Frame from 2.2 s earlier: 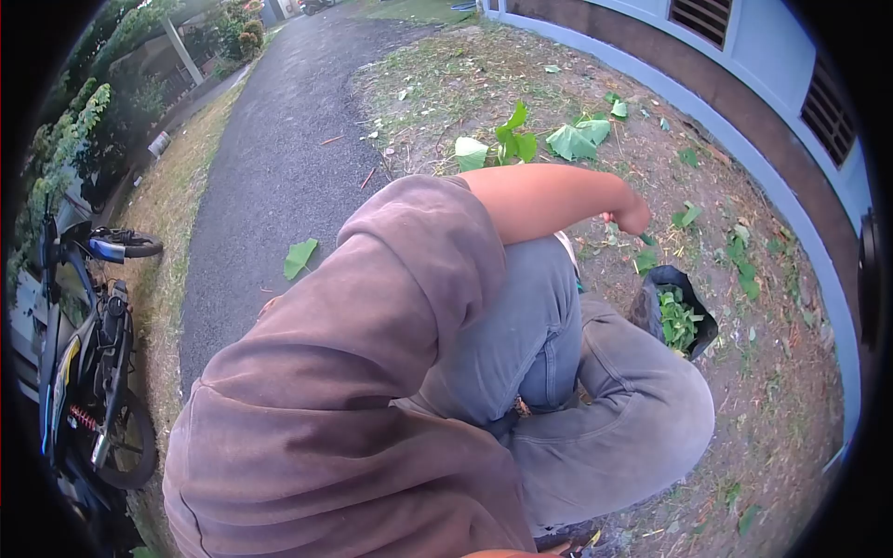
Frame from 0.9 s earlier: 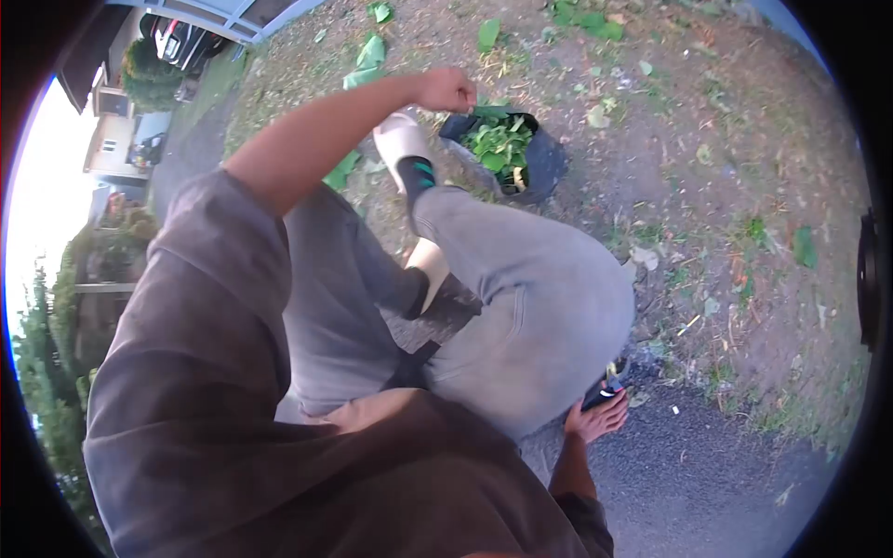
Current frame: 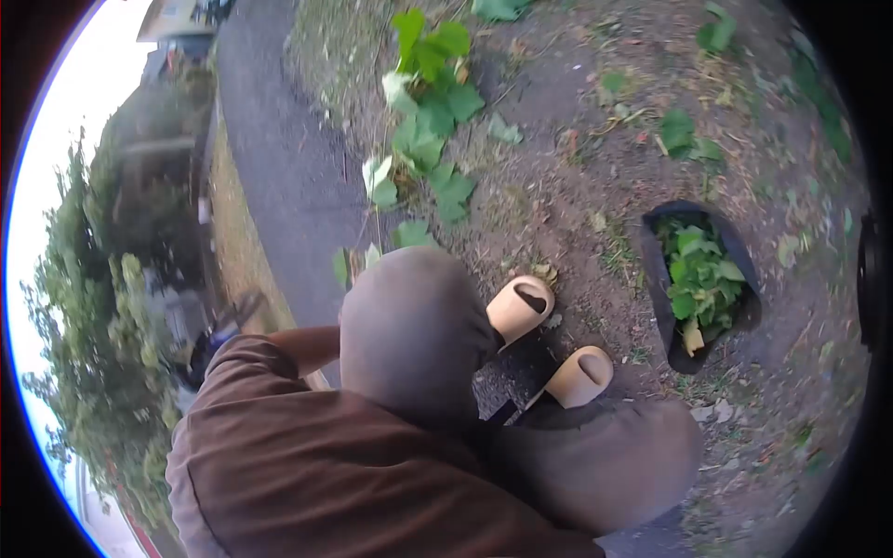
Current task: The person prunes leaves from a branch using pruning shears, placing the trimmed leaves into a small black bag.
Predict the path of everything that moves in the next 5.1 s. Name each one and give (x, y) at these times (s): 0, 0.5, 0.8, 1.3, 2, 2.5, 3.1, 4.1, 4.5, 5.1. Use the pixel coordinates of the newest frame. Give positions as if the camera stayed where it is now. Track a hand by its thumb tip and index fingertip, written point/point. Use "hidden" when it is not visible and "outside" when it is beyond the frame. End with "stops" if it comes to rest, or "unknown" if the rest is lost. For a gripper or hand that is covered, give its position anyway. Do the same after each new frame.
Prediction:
pruning shears: hidden hidden hidden hidden (652, 363) (658, 342) (657, 328) (602, 365) (792, 329) (748, 342)
leafy branch: (374, 230) (374, 230) (387, 293) (394, 143) (608, 205) (616, 235) (606, 223) (553, 123) (617, 147) (691, 203)
small folded green leaf: (474, 348) (421, 379) (399, 392) (385, 140) (676, 197) (676, 252) (659, 228) (620, 90) (706, 138) (717, 156)
large green leaf: hidden (420, 249) (425, 251) (449, 184) (532, 269) (537, 277) (550, 271) (549, 199) (604, 190) (621, 244)
left hand: (385, 307)/(392, 283) (404, 379)/(414, 370) (382, 391)/(390, 387) (386, 178)/(389, 172) (643, 221)/(655, 218) (646, 264)/(655, 270) (642, 255)/(628, 245) (621, 112)/(606, 109) (703, 154)/(704, 142) (762, 239)/(753, 210)
right hand: (621, 468)/(645, 481) (712, 402)/(741, 388) (721, 394)/(741, 380) (748, 470)/(758, 444) (649, 366)/(649, 339) (662, 317)/(655, 321) (655, 307)/(652, 318) (606, 409)/(621, 388) (770, 380)/(781, 360) (716, 382)/(731, 369)

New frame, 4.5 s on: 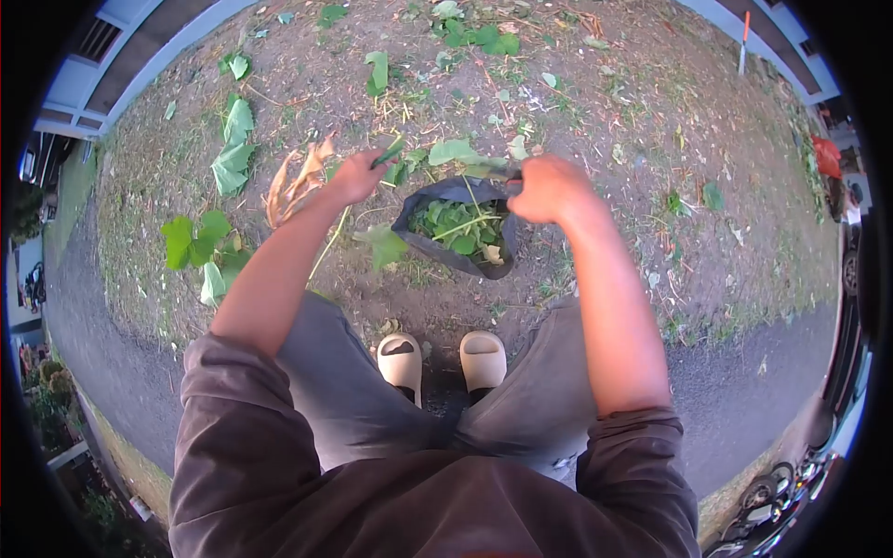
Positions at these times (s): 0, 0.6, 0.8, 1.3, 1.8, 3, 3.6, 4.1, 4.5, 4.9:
pruning shears: (502, 173) (508, 212) (509, 211) (460, 185) (467, 201) (496, 220) (465, 235) (481, 232) (493, 243) (498, 239)
leafy branch: (346, 209) (420, 196) (421, 193) (382, 224) (395, 236) (375, 234) (354, 239) (354, 272) (378, 258) (372, 259)
small folded green leaf: (386, 155) (392, 158) (395, 159) (401, 163) (434, 184) (426, 168) (386, 173) (400, 213) (423, 201) (417, 201)
large green leaf: (382, 246) (425, 268) (424, 254) (429, 269) (427, 276) (418, 284) (397, 279) (401, 297) stops
left hand: (390, 165)/(390, 158) (475, 164)/(461, 157) (472, 157)/(460, 155) (426, 177)/(421, 175) (443, 195)/(438, 196) (420, 198)/(419, 178) (373, 205)/(388, 194) (412, 237)/(388, 232) (414, 214)/(405, 210) (407, 219)/(396, 215)
right hand: (520, 204)/(524, 190) (516, 250)/(522, 235) (525, 242)/(529, 229) (482, 207)/(483, 198) (493, 220)/(490, 215) (500, 244)/(509, 231) (466, 241)/(477, 239) (465, 242)/(481, 251) (472, 246)/(488, 255) (474, 236)/(489, 247)

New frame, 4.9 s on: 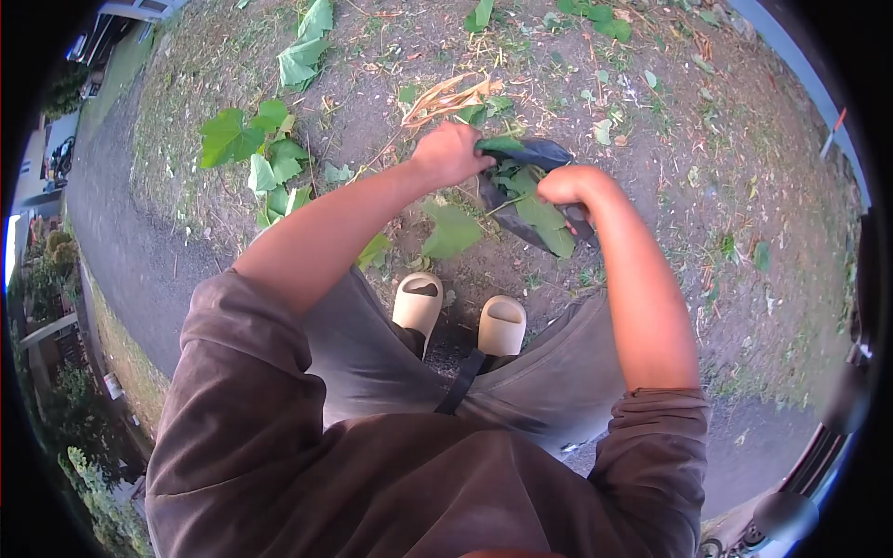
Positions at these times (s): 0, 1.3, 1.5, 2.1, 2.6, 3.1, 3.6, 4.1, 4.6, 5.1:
pruning shears: (569, 212) (545, 198) (554, 207) (579, 183) (579, 174) (572, 178) (574, 218) (570, 210) (571, 206) (557, 190)
leafy branch: (433, 188) (435, 188) (438, 183) (450, 177) (445, 157) (444, 156) (458, 194) (466, 190) (462, 188) (472, 196)
small folded green leaf: (500, 145) (502, 155) (504, 149) (519, 148) (528, 137) (522, 136) (529, 152) hidden hidden hidden
large green leaf: (451, 230) (450, 243) (459, 227) (464, 224) (470, 226) (466, 232) (483, 237) (481, 229) (489, 228) (489, 229)
left hand: (484, 160)/(472, 152) (486, 177)/(474, 171) (489, 168)/(475, 160) (503, 165)/(506, 138) (510, 146)/(505, 138) (498, 150)/(497, 154) (516, 179)/(507, 171) (518, 164)/(510, 156) (519, 149)/(519, 148) (525, 169)/(516, 171)
right hand: (547, 200)/(557, 217) (519, 175)/(522, 196) (532, 190)/(540, 212) (585, 196)/(602, 187) (589, 196)/(603, 185) (580, 200)/(588, 189) (552, 204)/(567, 220) (543, 194)/(556, 220) (548, 189)/(557, 213) (532, 178)/(547, 197)

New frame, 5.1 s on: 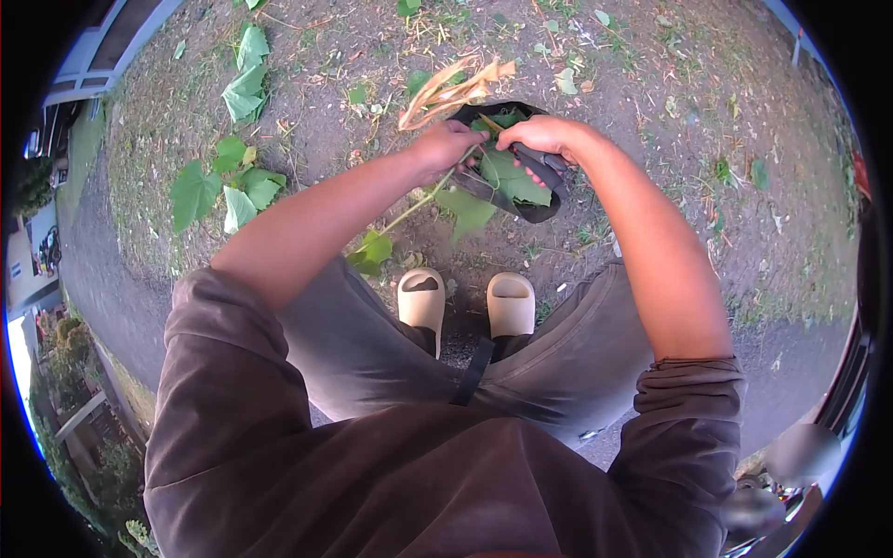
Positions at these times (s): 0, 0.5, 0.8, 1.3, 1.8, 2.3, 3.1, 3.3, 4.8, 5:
pruning shears: (527, 153) (540, 152) (561, 161) (548, 178) (545, 168) (541, 162) (568, 175) (561, 178) (551, 155) (543, 160)
leafy branch: (441, 181) (399, 181) (391, 186) (408, 159) (400, 153) (416, 150) (428, 166) (432, 170) (405, 157) (394, 159)
large green leaf: (467, 211) (440, 214) (424, 263) (461, 242) (450, 219) (480, 215) (481, 218) (484, 223) (468, 222) (475, 227)
left hand: (489, 140)/(481, 144) (414, 171)/(425, 160) (417, 167)/(433, 154) (450, 147)/(445, 150) (419, 142)/(420, 136) (474, 147)/(456, 134) (471, 146)/(468, 139) (479, 153)/(488, 150) (420, 158)/(422, 171) (434, 157)/(435, 170)
right hand: (498, 148)/(520, 163) (505, 145)/(527, 154) (535, 160)/(559, 169) (522, 169)/(537, 183) (525, 169)/(536, 174) (534, 162)/(527, 166) (554, 180)/(565, 189) (540, 176)/(548, 187) (524, 153)/(535, 161) (532, 156)/(532, 170)

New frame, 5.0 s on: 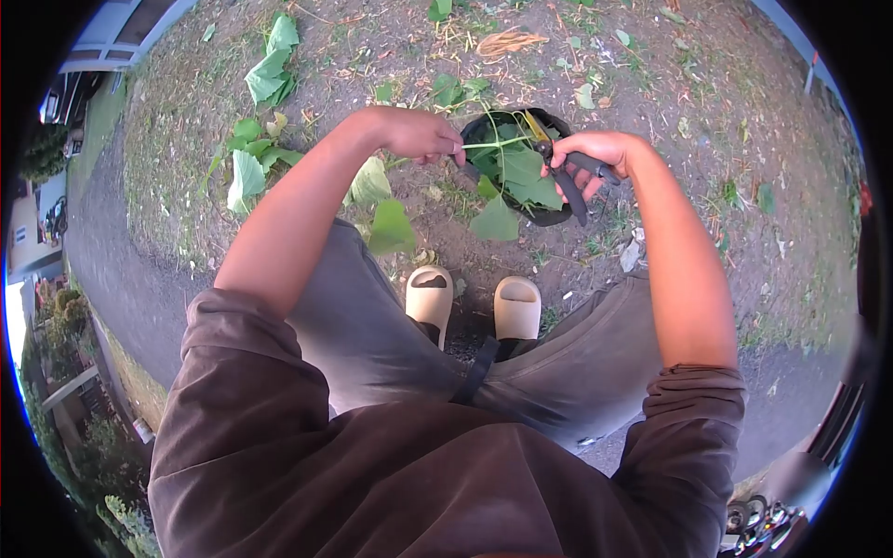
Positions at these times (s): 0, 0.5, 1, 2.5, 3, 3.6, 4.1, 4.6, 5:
pruning shears: (561, 165) (567, 173) (579, 169) (518, 188) (522, 192) (543, 175) (542, 213) (549, 175) (573, 174)
leafy branch: (421, 151) (432, 153) (424, 138) (449, 146) (450, 143) (445, 128) stops
large green leaf: (494, 220) (494, 221) (488, 210) (492, 182) (494, 195) (503, 205) (500, 206) (528, 178) (532, 181)
left hand: (460, 152)/(459, 166) (460, 156)/(458, 171) (462, 139)/(462, 153) (489, 153)/(474, 168) (488, 152)/(477, 166) (487, 123)/(480, 138) (484, 114)/(475, 131) (487, 115)/(476, 133) (486, 123)/(479, 140)
right hand: (552, 159)/(550, 174) (546, 168)/(554, 182) (574, 168)/(566, 174) (511, 161)/(503, 174) (511, 167)/(509, 184) (530, 161)/(529, 175) (539, 227)/(550, 219) (551, 189)/(564, 179) (572, 191)/(570, 171)

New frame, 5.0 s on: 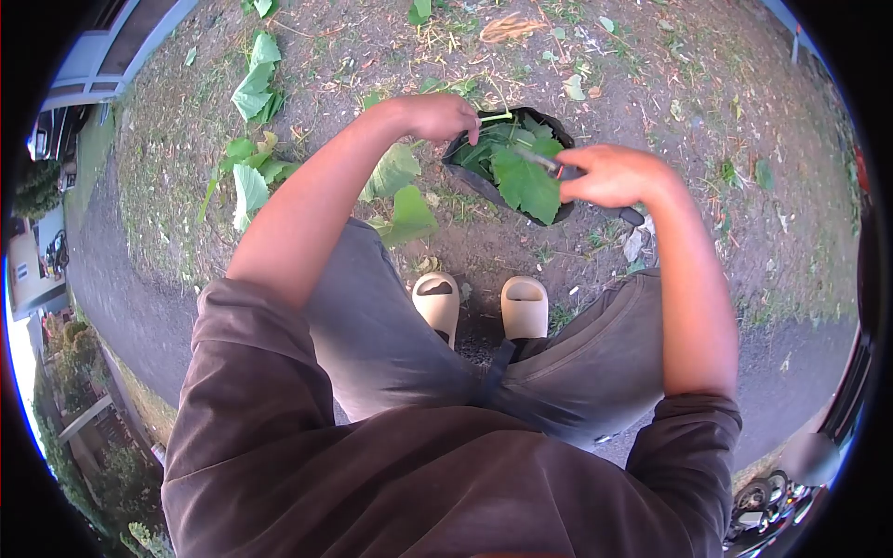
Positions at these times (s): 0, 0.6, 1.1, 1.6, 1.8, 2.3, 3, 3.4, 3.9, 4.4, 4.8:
pruning shears: (569, 173) (553, 159) (550, 129) (542, 110) (554, 127) (509, 186) (522, 187) (563, 198) (533, 182) (530, 180) (538, 184)
leafy branch: (433, 131) (452, 154) (441, 190) (422, 165) (408, 153) (379, 160) (382, 150) (370, 150) (378, 161) (391, 165) (387, 163)
left hand: (476, 127)/(470, 145) (503, 143)/(487, 163) (421, 190)/(423, 198) (427, 174)/(421, 150) (425, 158)/(422, 153) (415, 161)/(390, 169) (433, 156)/(412, 162) (414, 159)/(385, 162) (429, 185)/(403, 187) (441, 195)/(408, 193) (438, 190)/(404, 188)
right hand: (570, 191)/(566, 170) (538, 154)/(545, 167) (530, 119)/(540, 136) (529, 105)/(534, 118) (540, 118)/(539, 133) (493, 172)/(492, 189) (505, 175)/(512, 189) (546, 196)/(557, 211) (518, 172)/(522, 192) (515, 170)/(517, 189) (514, 165)/(516, 178)

